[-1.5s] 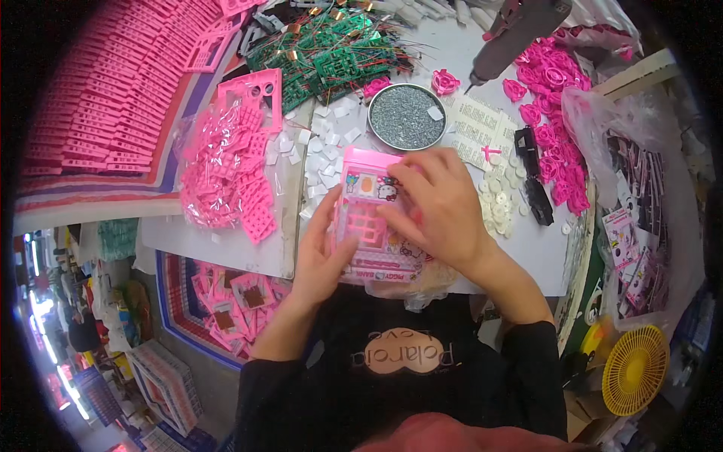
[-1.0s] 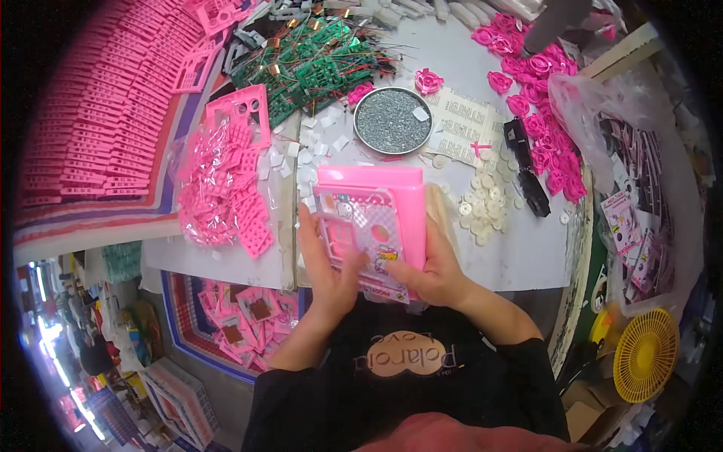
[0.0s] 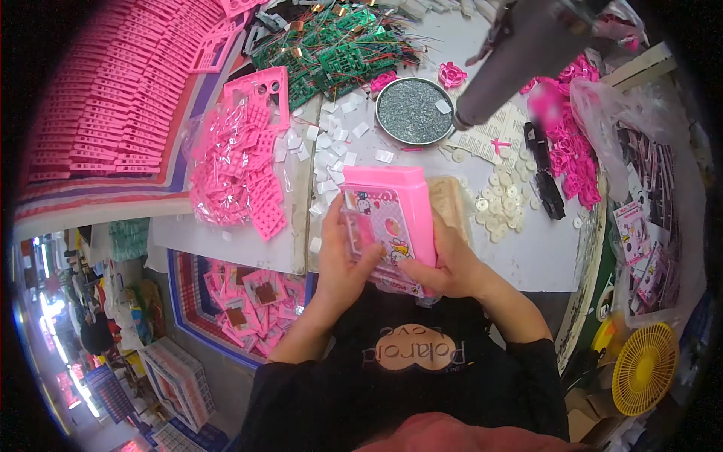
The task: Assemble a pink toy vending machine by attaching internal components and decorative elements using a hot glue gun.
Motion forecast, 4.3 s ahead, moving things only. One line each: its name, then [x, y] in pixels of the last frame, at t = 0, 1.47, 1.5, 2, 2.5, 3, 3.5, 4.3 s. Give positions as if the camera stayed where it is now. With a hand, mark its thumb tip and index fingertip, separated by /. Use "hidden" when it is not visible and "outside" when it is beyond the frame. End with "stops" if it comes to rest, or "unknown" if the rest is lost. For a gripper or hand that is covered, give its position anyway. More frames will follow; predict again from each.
pink toy front panel: [390, 229] [414, 200] [416, 199] [423, 236] [416, 233] stops
left hand: [372, 248]/[339, 197] [346, 202]/[366, 209] [348, 201]/[367, 206] [368, 267]/[385, 256] [408, 288]/[421, 261] [410, 286]/[418, 263] [430, 255]/[435, 245] [413, 260]/[421, 246]
right hand: [398, 268]/[401, 205] [434, 254]/[429, 219] [436, 254]/[431, 219] [465, 226]/[444, 196] [449, 233]/[433, 204] [459, 153]/[464, 146] [442, 230]/[443, 220] [445, 234]/[446, 220]

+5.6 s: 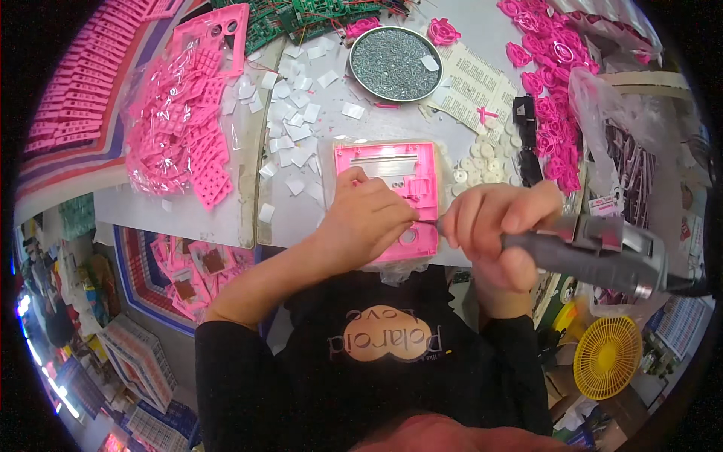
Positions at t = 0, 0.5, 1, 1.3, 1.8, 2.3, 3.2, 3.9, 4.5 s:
pink toy front panel: [386, 201] [386, 202] [388, 203] [387, 201] [382, 200] [381, 200] [388, 204] [308, 218] [295, 217]
gray electric screwdriver: [571, 253] [563, 254] [537, 242] [550, 244] [580, 240] [585, 231] [598, 208] [611, 99] [611, 99]
white plastic disc: [407, 213] [407, 213] [407, 214] [407, 214] [406, 214] [405, 213] [405, 214] [322, 229] [306, 220]
magenta round dial: [408, 212] [408, 212] [408, 212] [408, 212] [408, 212] [408, 212] [408, 212] [408, 212] [511, 290]
left hand: [407, 225]/[409, 220] [410, 227]/[408, 208] [391, 238]/[402, 225] [384, 235]/[404, 219] [377, 242]/[404, 219] [376, 242]/[405, 220] [395, 154]/[399, 140] [287, 153]/[290, 149] [283, 146]/[289, 145]
right hand: [511, 265]/[518, 214] [480, 256]/[493, 216] [457, 236]/[467, 205] [470, 238]/[482, 207] [516, 232]/[535, 197] [530, 226]/[537, 190] [553, 196]/[557, 159] [489, 183]/[516, 166] [506, 275]/[502, 279]

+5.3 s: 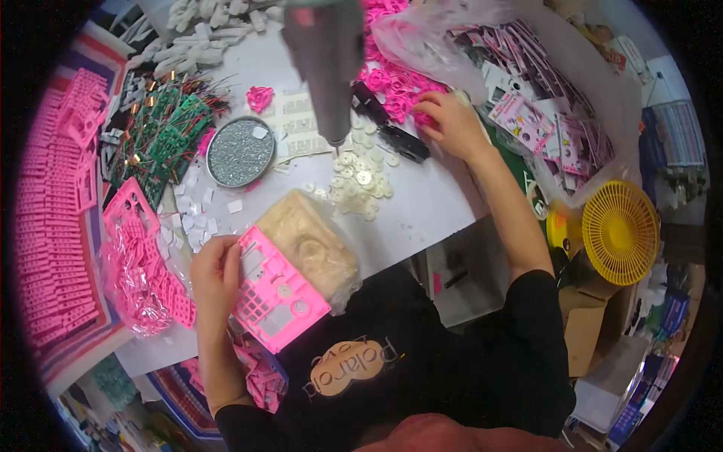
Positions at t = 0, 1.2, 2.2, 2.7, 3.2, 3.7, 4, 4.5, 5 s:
pink toy front panel: [275, 289] [258, 303] [265, 287] [300, 261] [301, 254] [298, 254] stops
white plastic disc: [284, 290] [278, 303] [287, 288] [322, 261] [323, 252] [319, 252] [322, 250] [319, 252] [317, 254]
left hand: [233, 249]/[235, 246] [225, 269]/[226, 264] [239, 245]/[238, 238] [280, 214]/[279, 212] [284, 201]/[281, 199] [290, 244]/[286, 227] [315, 280]/[315, 258] [319, 286]/[321, 254] [304, 284]/[307, 265]
right hand: [424, 124]/[419, 112] [317, 241]/[320, 234] [317, 242]/[322, 238] [337, 252]/[327, 228] [333, 239]/[322, 225] [335, 239]/[320, 231] [336, 240]/[323, 232] [328, 243]/[319, 232] [326, 249]/[322, 241]

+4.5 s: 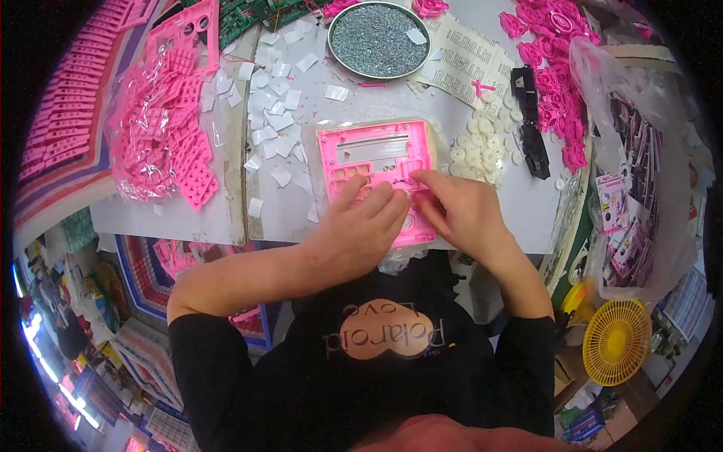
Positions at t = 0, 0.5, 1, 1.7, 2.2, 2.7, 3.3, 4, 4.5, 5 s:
pink toy front panel: [377, 185] [376, 187] [379, 186] [381, 186] [379, 186] [377, 186] [378, 187] [375, 187] [382, 190] [256, 175]
white plastic disc: [403, 197] [400, 198] [401, 197] [413, 193] [445, 189] [449, 195] [444, 193] [438, 193] [462, 179] hidden
left hand: [382, 233]/[404, 202] [369, 223]/[387, 207] [367, 225]/[376, 214] [369, 225]/[379, 212] [380, 217]/[394, 200] [382, 208]/[396, 197] [382, 208]/[398, 195] [379, 205]/[394, 180] [348, 156]/[340, 124] [203, 167]/[192, 143]
right hand: [422, 196]/[419, 179] [417, 201]/[419, 191] [406, 193]/[417, 192] [426, 191]/[428, 184] [454, 188]/[456, 178] [459, 192]/[462, 186] [453, 191]/[458, 186] [447, 193]/[451, 185] [469, 179]/[473, 176] [442, 168]/[448, 163]

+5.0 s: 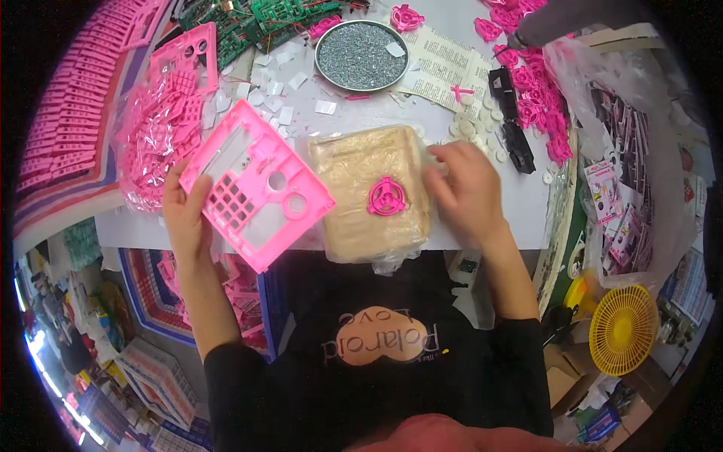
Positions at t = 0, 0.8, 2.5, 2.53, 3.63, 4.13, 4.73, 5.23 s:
pink toy front panel: [256, 185] [294, 186] [273, 201] [273, 201] [288, 200] [376, 188] stops
magenta round dial: [386, 198] [488, 277] hidden hidden hidden hidden hidden hidden
left hand: [207, 178]/[197, 156] [242, 166]/[231, 138] [224, 190]/[215, 163] [224, 191]/[214, 164] [243, 183]/[236, 156] [345, 159]/[337, 132] [374, 249]/[387, 213] [375, 250]/[386, 212]
right hand: [429, 170]/[435, 165] [492, 265]/[494, 265] [406, 176]/[406, 170] [405, 175]/[406, 170] [395, 188]/[394, 178] [417, 208]/[432, 150] [432, 196]/[430, 159] [446, 154]/[451, 152]

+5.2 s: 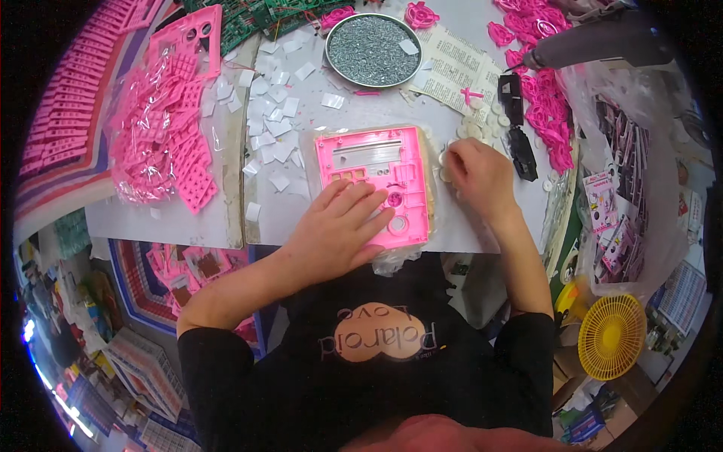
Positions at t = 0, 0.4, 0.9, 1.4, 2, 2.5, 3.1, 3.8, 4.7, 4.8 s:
white plastic disc: hidden hidden [395, 199] [392, 201] [393, 202] [394, 202] hidden hidden [407, 249] [409, 240]
left hand: [374, 250]/[387, 212] [377, 249]/[388, 213] [372, 241]/[379, 216] [369, 242]/[378, 217] [369, 240]/[379, 215] [366, 241]/[378, 217] [368, 240]/[378, 217] [367, 239]/[378, 217] [392, 260]/[393, 245] [389, 253]/[392, 234]
right hand: [450, 156]/[455, 155] [402, 198]/[407, 196] [402, 198]/[408, 197] [401, 202]/[404, 197] [398, 202]/[403, 199] [407, 231]/[407, 214] [404, 208]/[400, 195] [403, 205]/[408, 199] [415, 244]/[417, 235] [416, 237]/[418, 228]

